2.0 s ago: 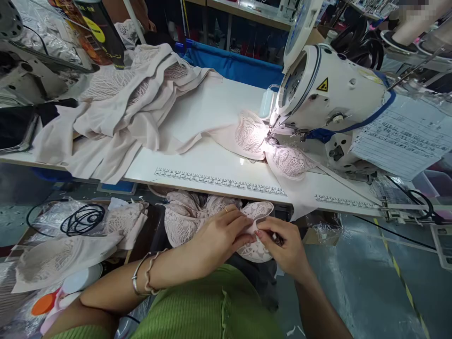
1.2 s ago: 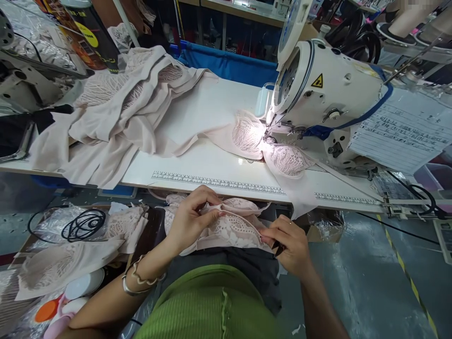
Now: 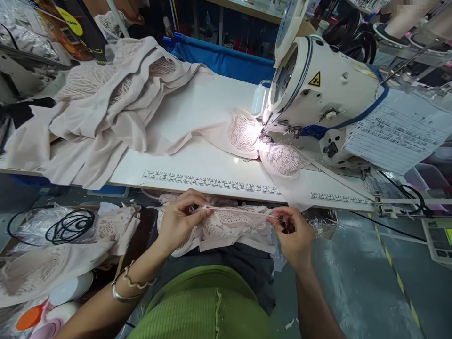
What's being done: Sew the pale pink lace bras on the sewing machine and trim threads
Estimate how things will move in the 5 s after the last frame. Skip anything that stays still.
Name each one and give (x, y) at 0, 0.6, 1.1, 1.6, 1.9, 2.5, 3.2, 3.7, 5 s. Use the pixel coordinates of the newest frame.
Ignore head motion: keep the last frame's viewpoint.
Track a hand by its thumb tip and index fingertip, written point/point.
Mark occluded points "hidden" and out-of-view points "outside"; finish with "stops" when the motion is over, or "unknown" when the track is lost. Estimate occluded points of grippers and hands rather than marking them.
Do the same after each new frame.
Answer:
pale pink lace bra: (230, 228) (239, 236) (245, 237) (247, 236) (241, 231) (230, 229) (223, 231) (225, 225) (226, 224)
black thread snips: (286, 224) (275, 229) (280, 231) (290, 228) (287, 221) (297, 222) (288, 216) (288, 213) (290, 217)
left hand: (213, 208)/(211, 210) (242, 244)/(245, 225) (250, 223)/(239, 233) (244, 223)/(246, 219) (234, 213)/(233, 221) (213, 209)/(213, 210) (210, 208)/(205, 210) (208, 202)/(202, 208) (211, 204)/(204, 208)
right hand: (270, 214)/(271, 214) (256, 228)/(259, 236) (258, 229)/(262, 224) (270, 221)/(277, 231) (270, 216)/(273, 213) (280, 217)/(278, 222) (271, 211)/(271, 214) (268, 207)/(269, 211) (274, 210)/(272, 213)

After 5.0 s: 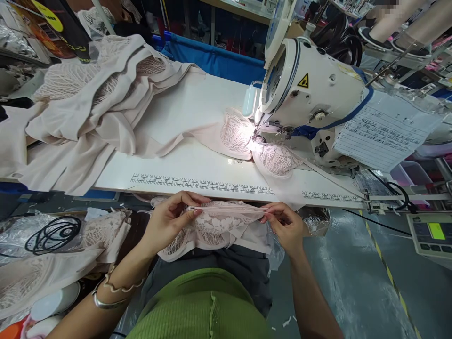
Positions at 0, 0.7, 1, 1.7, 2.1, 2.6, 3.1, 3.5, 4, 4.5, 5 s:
pale pink lace bra: (219, 227) (217, 227) (216, 230) (240, 244) (244, 240) (240, 238) stops
black thread snips: (282, 218) (281, 216) (286, 217) (268, 228) (268, 223) (272, 219) (276, 221) (271, 222) (256, 220) (255, 219) (265, 223)
left hand: (203, 207)/(196, 211) (201, 205)/(197, 206) (203, 207)/(198, 207) (248, 227)/(245, 237) (248, 222)/(249, 225) (244, 216)/(244, 224) (246, 217)/(244, 224) (246, 216)/(245, 223) (249, 216)/(249, 221) (248, 215)/(247, 222) (248, 214)/(249, 217)
right hand: (267, 211)/(265, 214) (266, 207)/(266, 205) (267, 209)/(267, 214) (248, 227)/(250, 233) (250, 218)/(251, 225) (254, 214)/(254, 218) (254, 214)/(256, 218) (250, 214)/(252, 219) (267, 209)/(253, 218) (257, 212)/(254, 215) (244, 219)/(248, 221)

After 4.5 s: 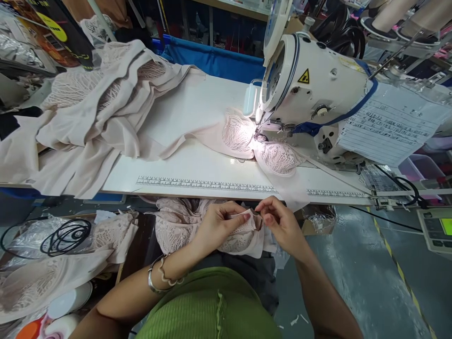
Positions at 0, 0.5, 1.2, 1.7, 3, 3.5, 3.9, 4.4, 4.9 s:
pale pink lace bra: (242, 237) (242, 238) (243, 235) (244, 236) (238, 232) (222, 230) (221, 228) (222, 228) (237, 236)
black thread snips: (259, 218) (269, 222) (272, 218) (258, 213) (287, 220) (308, 228) (283, 215) (297, 211) (292, 222)
left hand: (252, 214)/(251, 221) (251, 213)/(253, 216) (252, 215)/(250, 216) (251, 213)/(252, 217) (236, 222)/(235, 222) (205, 210)/(199, 209) (203, 210)/(197, 210) (200, 207)/(194, 206) (229, 228)/(236, 213)
right hand: (261, 211)/(257, 214) (248, 218)/(252, 220) (254, 212)/(256, 218) (261, 206)/(251, 213) (267, 210)/(265, 217) (286, 215)/(283, 217) (265, 209)/(266, 212) (273, 210)/(273, 212) (265, 228)/(273, 232)

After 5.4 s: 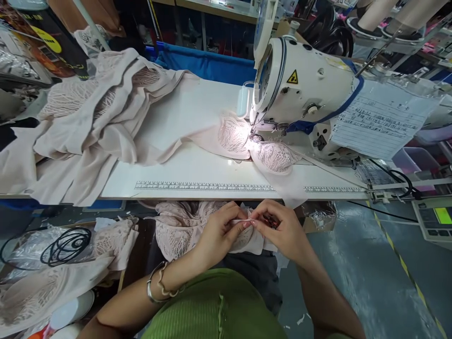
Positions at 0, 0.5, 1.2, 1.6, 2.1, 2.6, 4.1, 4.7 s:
pale pink lace bra: (246, 239) (244, 238) (244, 239) (238, 236) (260, 261) (209, 245) (207, 199) (207, 199)
black thread snips: (269, 219) (258, 216) (256, 216) (275, 223) hidden hidden (266, 153) (262, 154)
left hand: (249, 220)/(247, 227) (252, 218)/(252, 222) (251, 219)/(251, 224) (247, 208)/(245, 214) (239, 209)/(251, 201) (165, 238)/(149, 254) (234, 148)/(248, 147) (240, 141)/(247, 146)
right hand: (252, 219)/(252, 223) (263, 209)/(252, 217) (251, 215)/(252, 219) (258, 218)/(257, 224) (297, 300)/(307, 284) (261, 228)/(273, 242) (272, 149)/(253, 145) (269, 150)/(252, 145)

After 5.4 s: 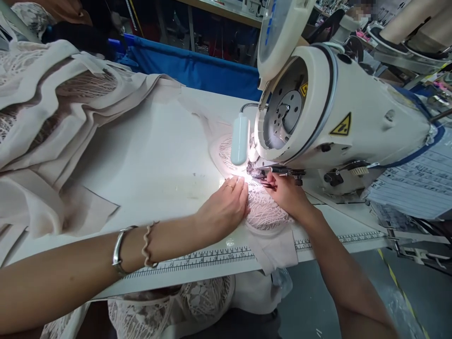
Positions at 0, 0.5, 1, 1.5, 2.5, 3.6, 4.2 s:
pale pink lace bra: (249, 186) (247, 188) (244, 192) (243, 193) (236, 182) (235, 180) (235, 177)
black thread snips: (267, 184) (264, 195) (264, 195) (269, 201) (269, 203) stops
left hand: (250, 205)/(245, 188) (237, 191)/(250, 183) (239, 187)/(245, 193) (246, 195)/(249, 197) unknown
right hand: (268, 185)/(263, 182) (272, 188)/(252, 181) (269, 187)/(250, 183) (267, 188)/(256, 195) (265, 189)/(250, 191) (260, 193)/(249, 197) (264, 192)/(250, 195)

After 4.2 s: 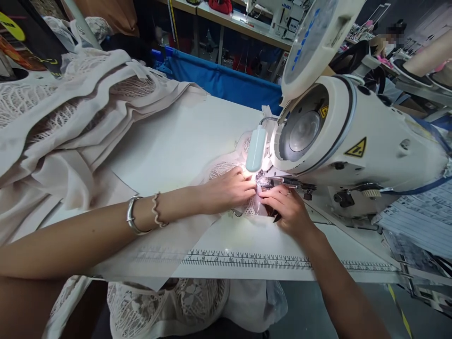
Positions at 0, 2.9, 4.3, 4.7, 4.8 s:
pale pink lace bra: (244, 184) (206, 160) stops
black thread snips: (275, 216) hidden (243, 256) (249, 234) (250, 236)

